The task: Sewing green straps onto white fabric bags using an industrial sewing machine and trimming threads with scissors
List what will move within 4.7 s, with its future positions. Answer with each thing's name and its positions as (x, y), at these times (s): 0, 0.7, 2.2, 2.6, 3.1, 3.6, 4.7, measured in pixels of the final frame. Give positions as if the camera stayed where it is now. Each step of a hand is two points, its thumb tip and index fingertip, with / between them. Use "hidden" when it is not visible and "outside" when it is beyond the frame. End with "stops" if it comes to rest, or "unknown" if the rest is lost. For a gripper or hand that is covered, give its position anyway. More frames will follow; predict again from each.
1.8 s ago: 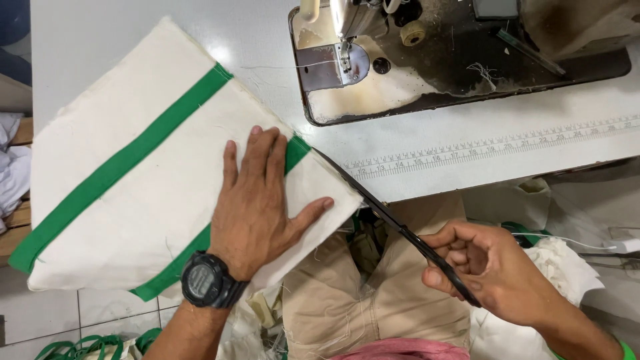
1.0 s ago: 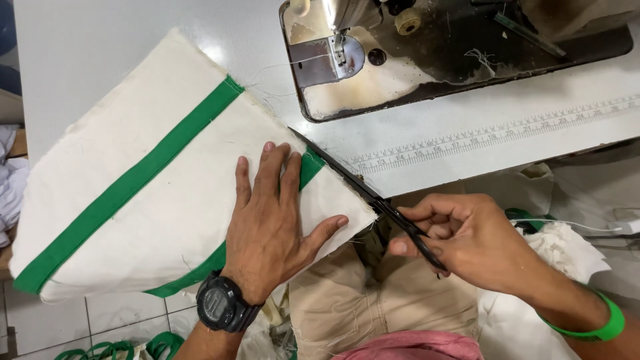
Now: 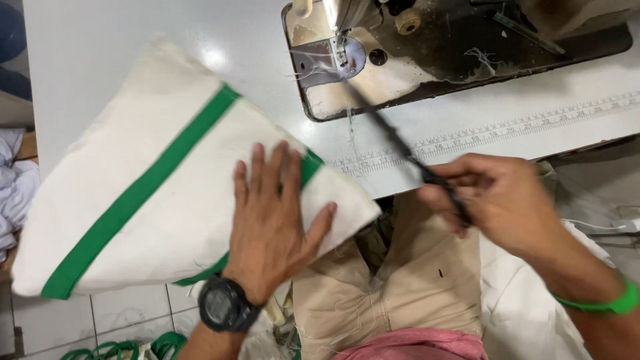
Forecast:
black tailor scissors: (405, 150) (478, 55) (434, 29) (464, 133) (425, 108) (447, 37) (445, 58)
white bag with green straps: (190, 185) hidden (145, 197) (151, 195) (140, 202) (155, 181) (124, 158)
right hand: (429, 196)/(426, 180) (499, 101)/(498, 76) (447, 74)/(426, 58) (377, 209)/(389, 184) (387, 161)/(389, 153) (443, 93)/(421, 68) (442, 113)/(421, 87)

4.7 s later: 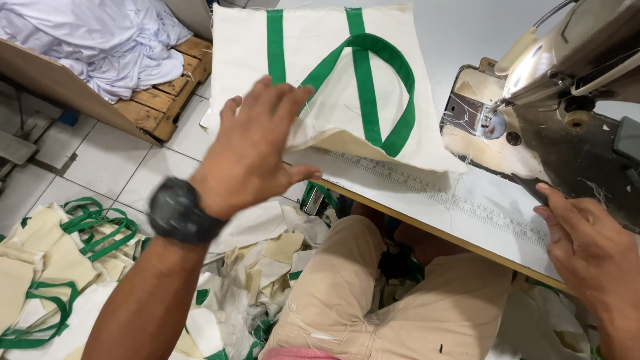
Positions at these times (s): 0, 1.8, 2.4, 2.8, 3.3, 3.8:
black tailor scissors: (545, 192) (490, 169) stops
white bag with green straps: (325, 85) hidden (571, 353) (554, 313) stops

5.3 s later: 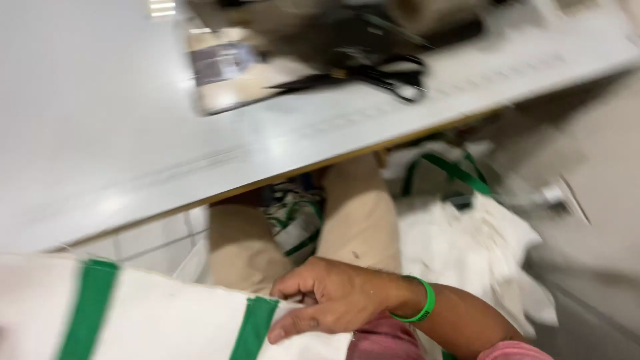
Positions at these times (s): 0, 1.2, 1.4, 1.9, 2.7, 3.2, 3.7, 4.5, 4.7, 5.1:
white bag panel with green straps: (165, 320) (258, 281) (255, 273) (235, 291) stops
plain white fabric piece: hidden (382, 185) (392, 162) (372, 172) (318, 197) (244, 228) (101, 242) outside (82, 205) (133, 217)
left hand: (58, 321)/(33, 339) (226, 249)/(202, 227) (219, 250)/(195, 230) (147, 131)/(125, 87) outside (77, 296)/(82, 279) outside outside outside (117, 180)/(83, 131)
right hand: (275, 339)/(273, 329) (377, 175)/(384, 174) (409, 154)/(418, 148) unknown

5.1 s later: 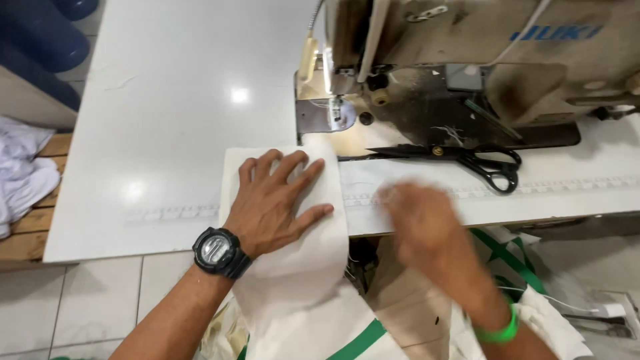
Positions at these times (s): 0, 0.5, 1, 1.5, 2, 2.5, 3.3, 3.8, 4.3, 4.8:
white bag panel with green straps: (330, 335) (330, 335) (330, 335) (316, 346) (309, 341) outside (135, 319) (228, 229) (223, 242) (234, 237)
plain white fabric piece: (290, 230) (304, 212) (302, 205) (295, 193) (295, 193) (295, 193) (295, 193) (350, 227) (345, 231) (348, 236)
left hand: (328, 211)/(320, 165) (343, 172)/(334, 125) (327, 182)/(323, 142) (302, 303)/(288, 293) (284, 277)/(269, 250) outside (37, 193)/(39, 201) (305, 119)/(295, 127) (310, 136)/(303, 139) (314, 133)/(308, 135)
right hand: (388, 221)/(378, 209) (368, 169)/(360, 159) (373, 213)/(372, 196) (389, 309)/(387, 301) (335, 315)/(344, 287) outside outside (333, 256)/(328, 249) (332, 266)/(327, 273) (343, 260)/(344, 278)

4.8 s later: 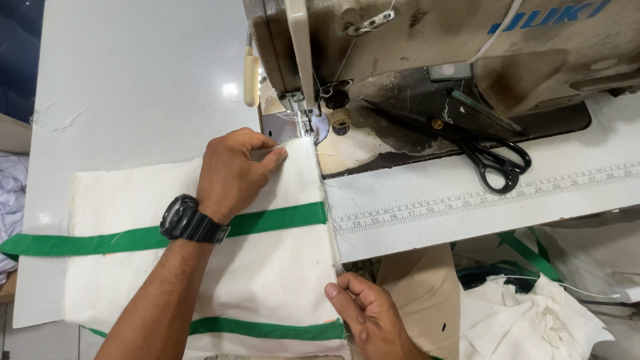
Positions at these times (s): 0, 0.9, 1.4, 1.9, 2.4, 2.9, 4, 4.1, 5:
white bag panel with green straps: (215, 268) (189, 230) (198, 242) (206, 248) (210, 244) (209, 258) (214, 279) (212, 280) (217, 283)
left hand: (282, 151)/(277, 153) (305, 175)/(291, 148) (306, 160)/(291, 136) (311, 169)/(301, 133) (313, 165)/(302, 126) (310, 165)/(295, 130) outside/(339, 352) outside/(340, 350) outside
right hand: (327, 289)/(330, 309) (301, 221)/(311, 181) (301, 206)/(305, 165) (488, 134)/(527, 101) unknown

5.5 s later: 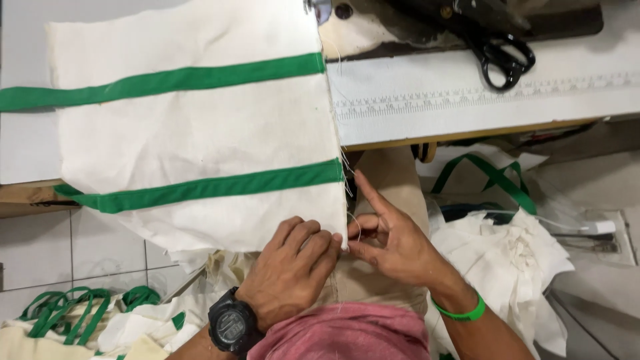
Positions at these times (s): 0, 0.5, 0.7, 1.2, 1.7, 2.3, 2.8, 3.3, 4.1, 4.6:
white bag panel with green straps: (200, 135) (187, 128) (183, 126) (186, 103) (184, 82) (184, 53) (187, 51) (180, 24) (165, 10) (175, 10)
left hand: (331, 249)/(338, 234) (318, 161)/(316, 143) (317, 112)/(313, 54) (315, 99)/(308, 46) (311, 76)/(307, 18) (306, 48)/outside (313, 80)/(313, 66) (308, 60)/(310, 45) outside outside
right hand: (347, 249)/(357, 172) (330, 212)/(321, 203) (331, 217)/(318, 205) (330, 198)/(316, 186) (328, 156)/(313, 149) (340, 126)/(309, 112) (339, 124)/(310, 107) (335, 99)/(307, 84) (339, 72)/(297, 59) (338, 76)/(297, 62)

